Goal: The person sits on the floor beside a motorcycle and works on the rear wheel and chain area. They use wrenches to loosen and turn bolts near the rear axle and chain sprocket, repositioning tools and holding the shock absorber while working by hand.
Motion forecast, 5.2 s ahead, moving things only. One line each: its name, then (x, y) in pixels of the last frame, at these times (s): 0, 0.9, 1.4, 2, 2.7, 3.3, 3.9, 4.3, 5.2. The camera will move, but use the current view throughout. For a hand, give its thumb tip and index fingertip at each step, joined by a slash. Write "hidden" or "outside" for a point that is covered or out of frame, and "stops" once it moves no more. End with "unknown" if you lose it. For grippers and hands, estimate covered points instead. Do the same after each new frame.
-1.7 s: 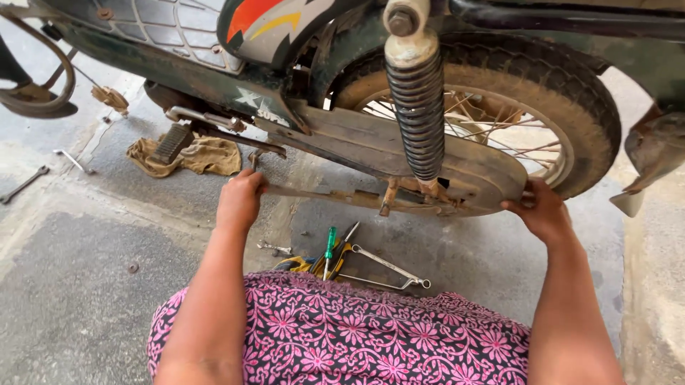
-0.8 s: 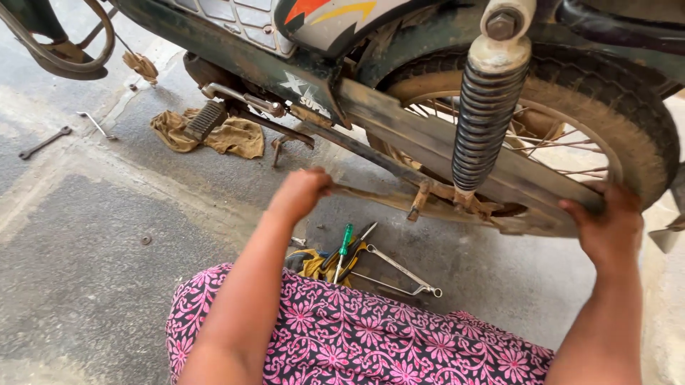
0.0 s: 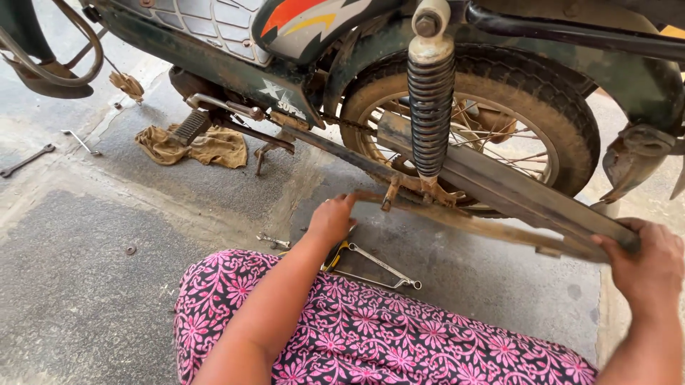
dusty metal chain guard: (508, 201) (534, 213) (568, 264) (619, 341) (623, 370) (580, 274) stops
left hand: (354, 222)/(355, 196) (333, 231)/(329, 197) (318, 233)/(314, 200) (334, 224)/(332, 195) (385, 233)/(393, 198) (371, 218)/(367, 194) (383, 154)/(397, 131) (392, 149)/(392, 146) (389, 142)/(389, 141)
right hand: (593, 241)/(622, 237) (617, 257)/(629, 260) unknown

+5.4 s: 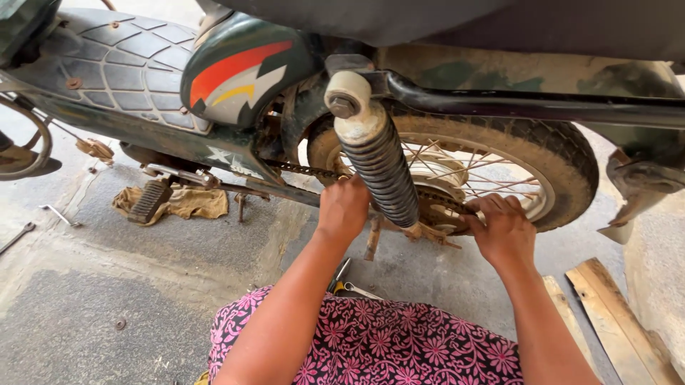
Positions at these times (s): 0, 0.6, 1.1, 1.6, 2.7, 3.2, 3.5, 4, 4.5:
left hand: (361, 193)/(363, 189) (358, 198)/(365, 195) (358, 201)/(368, 190) (355, 203)/(370, 181) (320, 220)/(327, 198) (313, 217)/(322, 192) (317, 213)/(323, 189) (327, 213)/(325, 191) (331, 205)/(329, 183)
right hand: (463, 216)/(472, 208) (450, 223)/(464, 206) (450, 223)/(466, 208) (452, 225)/(468, 208) (462, 213)/(478, 206) (466, 216)/(482, 211) (461, 218)/(482, 202) (465, 217)/(482, 220) (463, 227)/(481, 227)

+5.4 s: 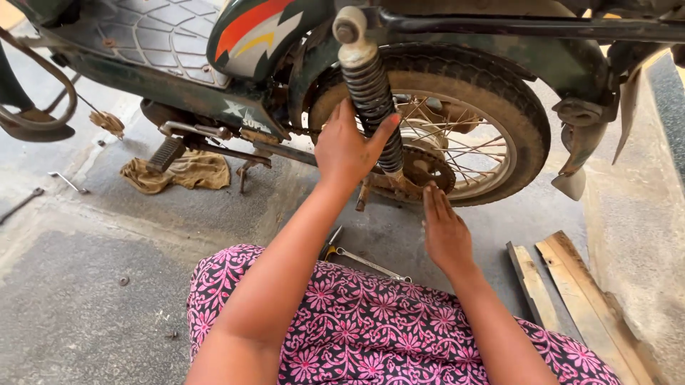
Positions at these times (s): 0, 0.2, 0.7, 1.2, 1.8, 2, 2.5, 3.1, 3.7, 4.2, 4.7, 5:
left hand: (397, 120)/(357, 106) (404, 116)/(358, 105) (404, 114)/(366, 104) (393, 121)/(361, 94) (391, 121)/(350, 93) (390, 120)/(346, 91) (382, 122)/(342, 94) (371, 129)/(329, 101) (372, 127)/(327, 101) (374, 126)/(332, 97) (373, 127)/(329, 101) (363, 127)/(317, 107)
right hand: (428, 222)/(434, 186) (443, 211)/(433, 179) (440, 201)/(436, 182) (431, 210)/(425, 213) (454, 211)/(456, 214) (465, 185)/(469, 171) (452, 177)/(460, 169) (452, 178)/(458, 172) (450, 178)/(457, 170) (455, 187)/(467, 171) (456, 186)/(462, 176) (460, 187)/(462, 178)

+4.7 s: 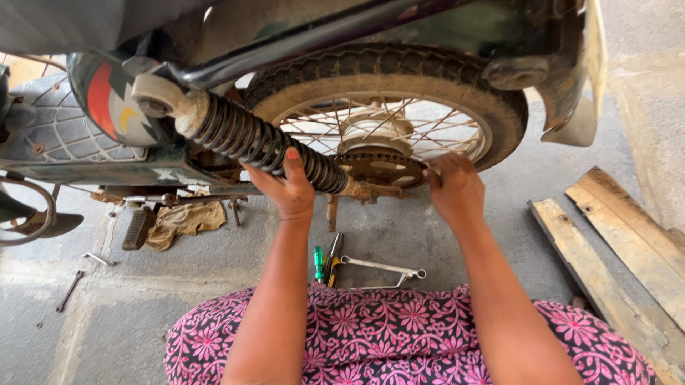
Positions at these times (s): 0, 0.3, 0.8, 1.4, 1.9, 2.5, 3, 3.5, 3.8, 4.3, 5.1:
left hand: (290, 151)/(242, 134) (285, 152)/(239, 142) (260, 172)/(226, 168) (264, 166)/(223, 155) (270, 155)/(226, 147) (277, 159)/(233, 150) (276, 155)/(233, 141) (286, 139)/(250, 124) (285, 133)/(259, 119) (310, 126)/(284, 123) (274, 285)/(261, 260)
right hand: (426, 172)/(430, 157) (430, 172)/(429, 161) (431, 180)/(431, 168) (426, 174)/(427, 162) (462, 144)/(448, 144) (432, 174)/(440, 144) (410, 192)/(426, 137) (406, 184)/(420, 135) (429, 181)/(427, 154) (422, 220)/(420, 198) (400, 189)/(390, 193)

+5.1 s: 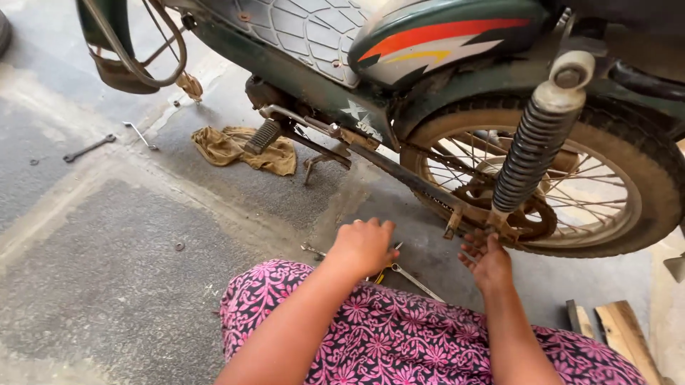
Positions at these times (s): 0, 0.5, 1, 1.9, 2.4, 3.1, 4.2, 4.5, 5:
large silver ring spanner: (418, 283) (418, 283) (418, 283) (418, 283) (418, 283) (418, 283) (417, 278) (430, 292) (433, 295)
left hand: (399, 257)/(388, 228) (393, 257)/(382, 229) (391, 258)/(381, 229) (386, 257)/(373, 234) (384, 258)/(371, 234) (383, 256)/(370, 232) (405, 242)/(397, 212) (414, 244)/(405, 223) (428, 240)/(418, 217)
right hand: (493, 233)/(476, 232) (496, 229)/(481, 230) (498, 227)/(477, 226) (492, 218)/(476, 224) (491, 220)/(487, 243) (459, 241)/(462, 244) (430, 292)/(431, 290) (420, 285)/(422, 280) (425, 288)/(424, 284)

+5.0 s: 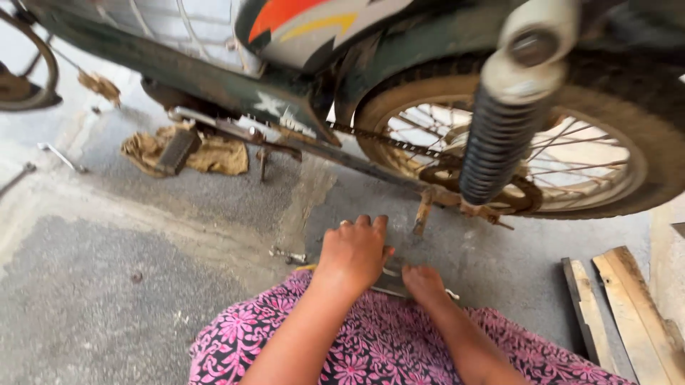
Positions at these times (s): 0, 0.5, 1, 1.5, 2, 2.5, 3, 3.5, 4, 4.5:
large silver ring spanner: (420, 281) (450, 304) (631, 381) (657, 339) (663, 319) (669, 318) (671, 317) (682, 314) (642, 276) (617, 270)
left hand: (391, 252)/(377, 224) (418, 250)/(403, 214) (529, 147)/(488, 101) (501, 119)/(484, 102) (504, 130)/(480, 110) (520, 134)/(493, 116) (519, 136)/(488, 119) (521, 136)/(491, 116) (493, 130)/(466, 113) (500, 134)/(484, 123)
right hand: (410, 275)/(410, 270) (439, 283)/(446, 271) (547, 317)/(532, 310) (540, 302)/(536, 302) (544, 300)/(540, 300) (547, 299)/(543, 299) (549, 298)/(545, 300) (556, 293)/(552, 294) (539, 261)/(535, 265) (535, 258)/(531, 265)

